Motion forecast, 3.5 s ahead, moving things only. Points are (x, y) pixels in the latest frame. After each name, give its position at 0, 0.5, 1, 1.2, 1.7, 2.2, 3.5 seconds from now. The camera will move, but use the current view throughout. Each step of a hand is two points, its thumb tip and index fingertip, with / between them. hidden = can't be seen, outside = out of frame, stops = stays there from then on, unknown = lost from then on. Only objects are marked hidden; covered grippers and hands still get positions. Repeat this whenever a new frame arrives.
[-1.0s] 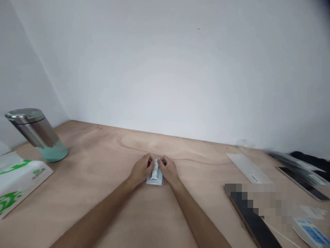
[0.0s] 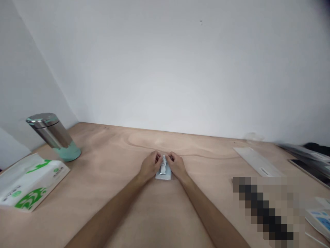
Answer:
left hand: (162, 157)/(161, 158) (164, 158)/(166, 154) (163, 153)/(165, 156) (162, 153)/(164, 158) (160, 157)/(162, 157) (161, 161)/(164, 154) (163, 158)/(164, 158)

